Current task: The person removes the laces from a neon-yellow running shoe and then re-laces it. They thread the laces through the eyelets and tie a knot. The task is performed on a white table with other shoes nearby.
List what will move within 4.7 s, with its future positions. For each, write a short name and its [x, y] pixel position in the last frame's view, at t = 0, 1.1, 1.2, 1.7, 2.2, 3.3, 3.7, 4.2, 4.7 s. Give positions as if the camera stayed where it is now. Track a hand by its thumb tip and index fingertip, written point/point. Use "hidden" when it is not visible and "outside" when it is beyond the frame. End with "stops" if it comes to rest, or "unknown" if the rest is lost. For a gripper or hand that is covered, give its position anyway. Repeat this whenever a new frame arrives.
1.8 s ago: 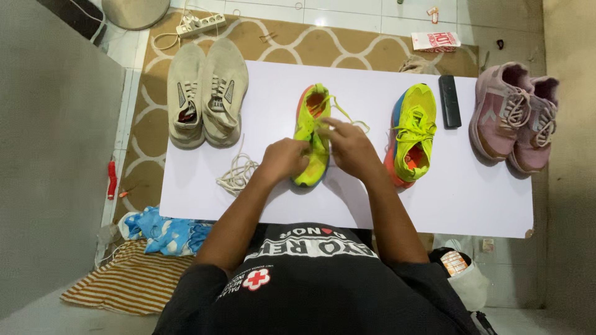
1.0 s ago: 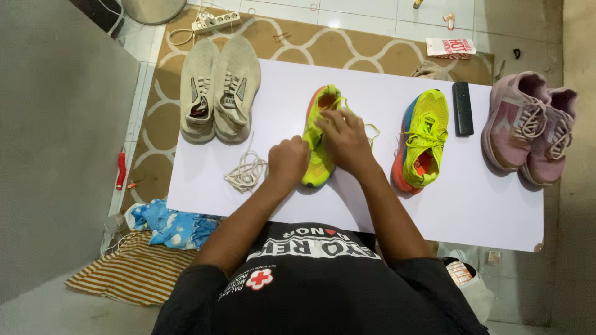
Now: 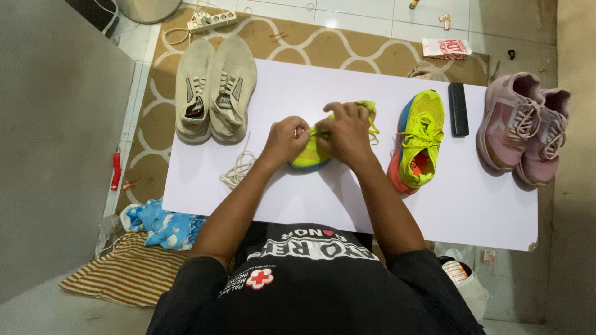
neon-yellow shoelace: [315, 133] [314, 134] [311, 134] [309, 133] [303, 126] [296, 124] [319, 133] [302, 123] [315, 130]
left hand: [307, 134]/[305, 132] [307, 137]/[302, 129] [309, 138]/[305, 133] [308, 137]/[310, 122] [286, 121]/[282, 120] [274, 112]/[271, 103] [319, 138]/[317, 133] [287, 122]/[285, 107] [313, 128]/[309, 128]

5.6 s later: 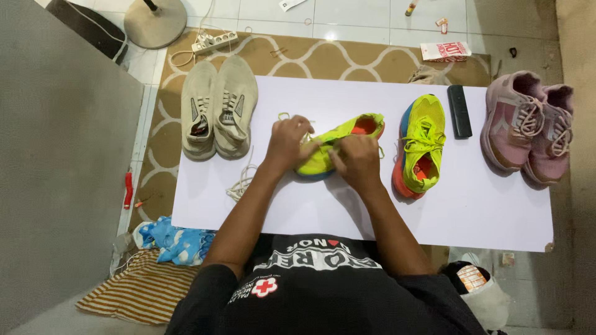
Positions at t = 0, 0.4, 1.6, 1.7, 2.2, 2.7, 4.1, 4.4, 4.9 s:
neon-yellow running shoe: [338, 145] [338, 142] [316, 144] [317, 145] [318, 139] stops
neon-yellow shoelace: [308, 136] [301, 126] [333, 155] [334, 155] [357, 148] [364, 148] [359, 152] [364, 147] [362, 148]
left hand: [315, 142]/[310, 131] [321, 141]/[315, 136] [309, 154]/[304, 155] [309, 153]/[302, 155] [305, 146]/[299, 149] [308, 148]/[302, 153] [306, 149]/[301, 158] [306, 149]/[301, 157] [305, 145]/[298, 148]
right hand: [329, 155]/[337, 150] [334, 159]/[340, 154] [330, 163]/[333, 160] [330, 162]/[335, 161] [364, 145]/[365, 134] [340, 157]/[342, 155] [369, 150]/[375, 148] [325, 159]/[327, 152] [337, 155]/[339, 149]

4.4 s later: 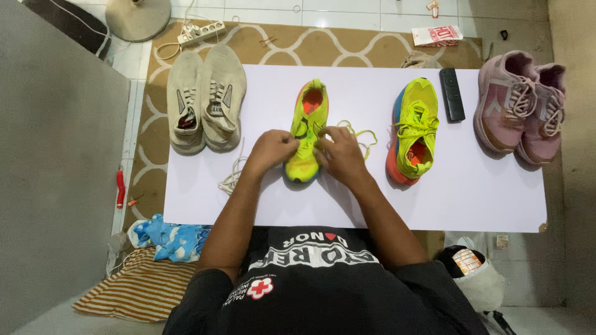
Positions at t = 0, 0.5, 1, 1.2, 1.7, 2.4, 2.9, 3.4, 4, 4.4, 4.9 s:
neon-yellow running shoe: [306, 132] [307, 130] [311, 132] [306, 122] [306, 122] [306, 122] [306, 122] [306, 122] [306, 122] [309, 134] [324, 142]
neon-yellow shoelace: [354, 138] [353, 138] [350, 141] [344, 146] [342, 144] [281, 142] [250, 145] [221, 169] [234, 199] stops
off-white shoelace: [231, 177] [231, 177] [231, 177] [231, 177] [231, 177] [231, 177] [235, 176] [185, 178] [187, 197] stops
left hand: [296, 143]/[292, 151] [295, 139]/[288, 141] [309, 143]/[306, 132] [347, 161]/[353, 145] [340, 142]/[341, 136] [289, 139]/[290, 131] [253, 185]/[243, 161] [191, 179]/[192, 174] [220, 161]/[217, 154] [308, 161]/[288, 126] [293, 139]/[300, 115]
right hand: [317, 152]/[318, 144] [329, 147]/[331, 140] [340, 141]/[340, 143] [346, 131]/[346, 131] [344, 154]/[345, 150] [292, 151]/[290, 123] [271, 133]/[267, 130] [248, 153]/[241, 150] [259, 180]/[248, 163] [319, 148]/[333, 128] [324, 165]/[341, 121]

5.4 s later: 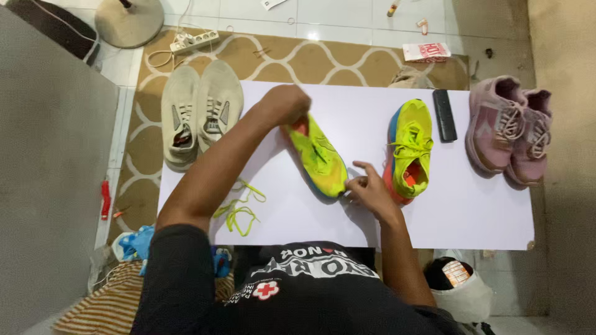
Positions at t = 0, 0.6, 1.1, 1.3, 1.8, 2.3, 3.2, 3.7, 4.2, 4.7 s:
neon-yellow running shoe: [316, 154] [266, 106] [252, 104] [253, 105] [265, 117] stops
neon-yellow running shoe: [410, 150] [410, 150] [410, 150] [410, 150] [410, 150] [401, 163] [324, 149] [324, 153] stops
neon-yellow shoelace: [411, 146] [411, 146] [411, 146] [411, 146] [411, 146] [411, 146] [411, 146] [411, 146] [330, 149] [335, 149]
left hand: [297, 122]/[297, 115] [244, 135]/[237, 135] [254, 127]/[241, 128] [255, 121]/[244, 119] [338, 132]/[331, 128] [388, 129]/[388, 114] [292, 169]/[276, 147] [300, 191]/[286, 189] [324, 155]/[318, 142] [327, 150]/[326, 141]
right hand: [345, 181]/[353, 165] [288, 71]/[290, 56] [268, 68]/[268, 62] [272, 67]/[279, 52] [350, 130]/[360, 115] [375, 200]/[391, 184] [366, 148]/[365, 145] [354, 144]/[353, 129] [337, 156]/[338, 147] [347, 148]/[345, 148]

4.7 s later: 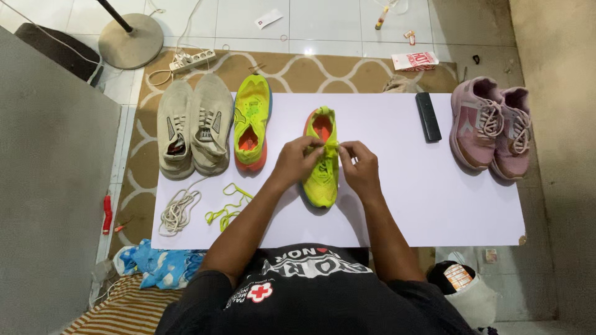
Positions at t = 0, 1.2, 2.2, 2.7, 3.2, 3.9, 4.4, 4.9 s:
left hand: [322, 151]/[321, 143] [323, 155]/[320, 150] [285, 154]/[282, 143] [323, 150]/[318, 144] [322, 144]/[322, 143] [298, 146]/[297, 134] [271, 183]/[258, 171] [302, 165]/[298, 155]
right hand: [341, 149]/[340, 148] [336, 151]/[333, 141] [364, 150]/[365, 148] [330, 148]/[333, 144] [334, 142]/[344, 134] [377, 141]/[382, 136] [385, 160]/[388, 158] [345, 157]/[346, 146]

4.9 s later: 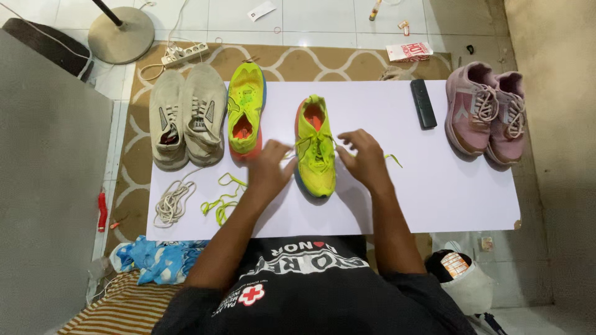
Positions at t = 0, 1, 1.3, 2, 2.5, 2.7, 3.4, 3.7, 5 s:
neon-yellow running shoe: [315, 146] [314, 145] [315, 148] [314, 148] [307, 148] [307, 149] [307, 155] [306, 157] [314, 155]
left hand: [296, 159]/[292, 150] [302, 138]/[297, 130] [323, 140]/[318, 130] [291, 159]/[289, 147] [314, 141]/[312, 133] [312, 142]/[308, 141] [311, 147]/[306, 139] [308, 146]/[304, 139] [310, 145]/[313, 128]
right hand: [340, 150]/[340, 139] [329, 132]/[330, 127] [328, 135]/[329, 129] [328, 134]/[327, 129] [321, 132]/[321, 126] [321, 134]/[321, 129] [321, 140]/[318, 134] [318, 140]/[316, 135] [326, 139]/[326, 133]

